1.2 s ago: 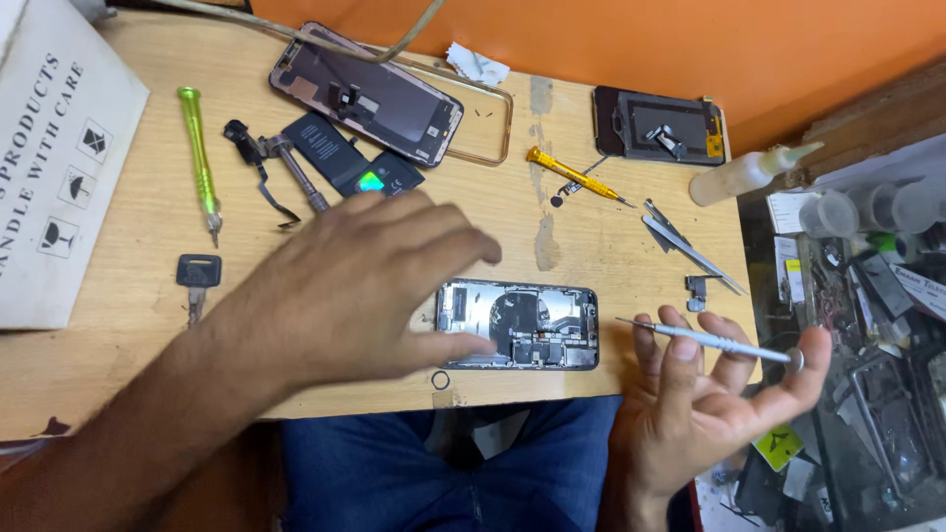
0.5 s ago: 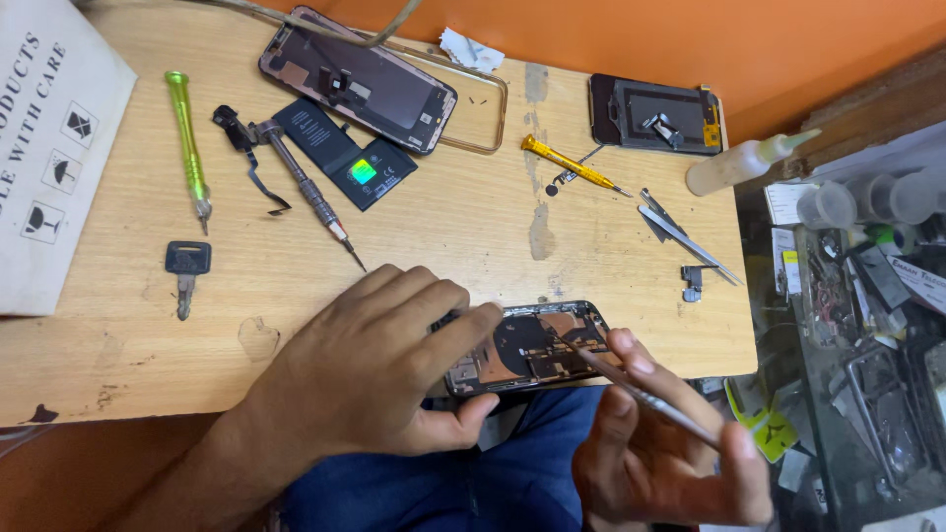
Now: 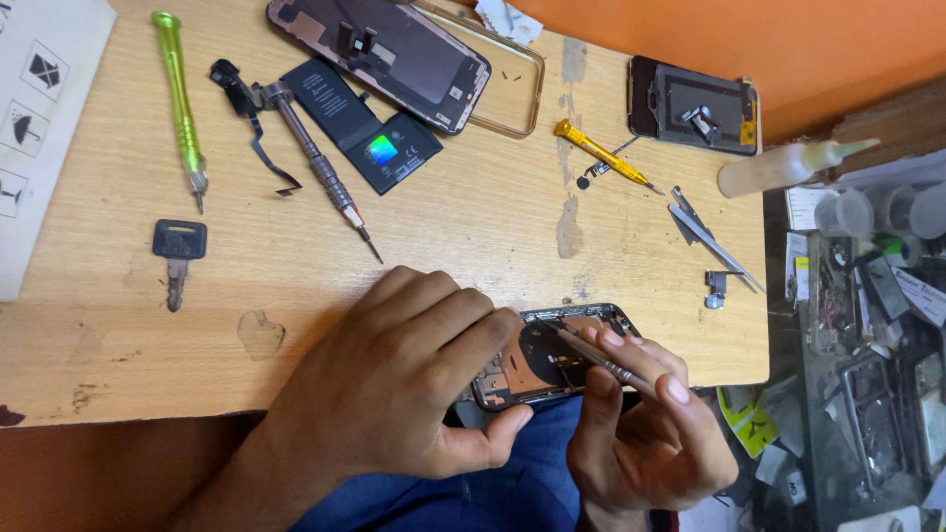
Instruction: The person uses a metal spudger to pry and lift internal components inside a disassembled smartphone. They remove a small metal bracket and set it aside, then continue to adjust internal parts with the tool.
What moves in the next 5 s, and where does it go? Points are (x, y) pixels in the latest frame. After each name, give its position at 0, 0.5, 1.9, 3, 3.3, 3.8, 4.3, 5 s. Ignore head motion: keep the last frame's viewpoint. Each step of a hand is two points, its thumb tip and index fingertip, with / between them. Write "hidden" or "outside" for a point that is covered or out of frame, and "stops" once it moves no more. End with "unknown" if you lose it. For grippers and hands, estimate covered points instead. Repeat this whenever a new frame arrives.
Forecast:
opened smartphone chassis: (550, 356) (547, 349) (548, 353) (544, 364) (559, 369) (558, 343) (571, 347) (580, 342)
slim silver precision screwdriver: (621, 372) (606, 358) (587, 373) (596, 395) (821, 360) (787, 241) (802, 253) (707, 382)
left hand: (518, 423)/(504, 324) (515, 418)/(493, 321) (515, 420)/(496, 325) (506, 426)/(501, 336) (501, 432)/(510, 332) (496, 397)/(517, 291) (525, 392)/(526, 295) (600, 411)/(610, 390)
right hand: (604, 363)/(674, 390) (597, 355)/(661, 367) (607, 399)/(641, 387) (585, 405)/(642, 410) (879, 377)/outside (733, 245)/(888, 206) (759, 253)/(927, 221) (674, 392)/(825, 351)

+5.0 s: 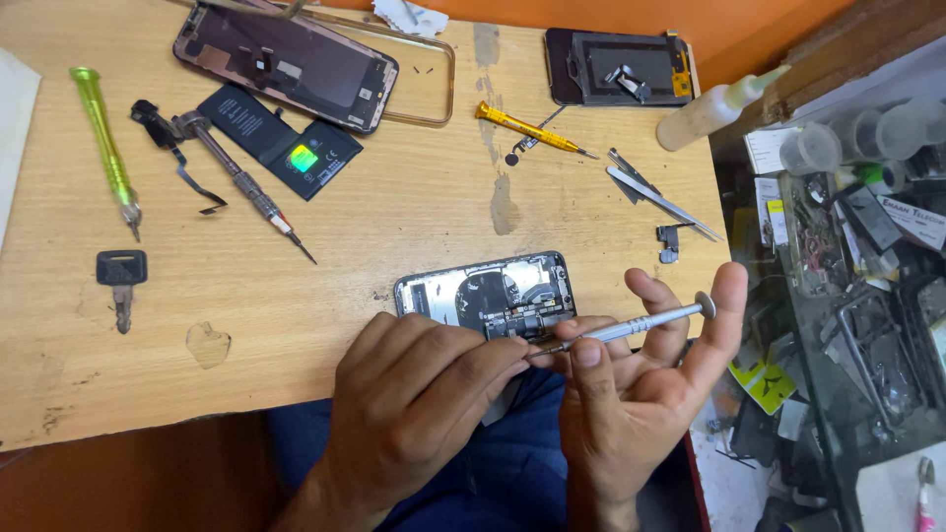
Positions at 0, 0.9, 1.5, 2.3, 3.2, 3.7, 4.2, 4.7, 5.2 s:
opened smartphone chassis: (485, 303) (485, 303) (490, 312) (505, 326) stops
slim silver precision screwdriver: (624, 328) (634, 360) (692, 338) (628, 306) (614, 304) stops
left hand: (517, 368)/(512, 344) (515, 368)/(505, 349) (463, 373)/(446, 279) (478, 389)/(491, 273) (476, 384)/(501, 283) stops
right hand: (587, 340)/(735, 281) (572, 360)/(747, 352) (678, 343)/(819, 358) (610, 306)/(685, 305) (602, 307)/(663, 301) (599, 305)/(659, 299) (592, 308)/(649, 299) (596, 304)/(656, 294) (597, 303)/(660, 295)

